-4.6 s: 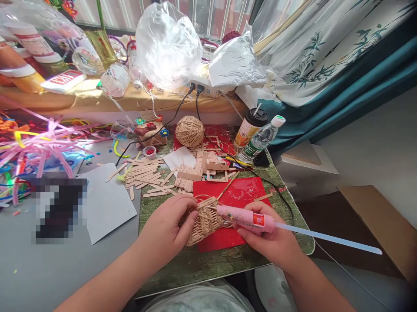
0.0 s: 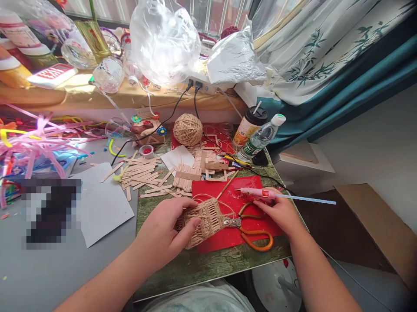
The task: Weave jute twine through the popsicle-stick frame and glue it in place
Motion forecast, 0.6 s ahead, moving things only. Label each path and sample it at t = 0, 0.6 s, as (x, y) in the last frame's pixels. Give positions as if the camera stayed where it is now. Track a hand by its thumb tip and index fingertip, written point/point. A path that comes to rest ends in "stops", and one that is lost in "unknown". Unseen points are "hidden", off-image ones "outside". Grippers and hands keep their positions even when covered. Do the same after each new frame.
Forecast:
left hand: (194, 220)/(196, 207) (198, 252)/(196, 205)

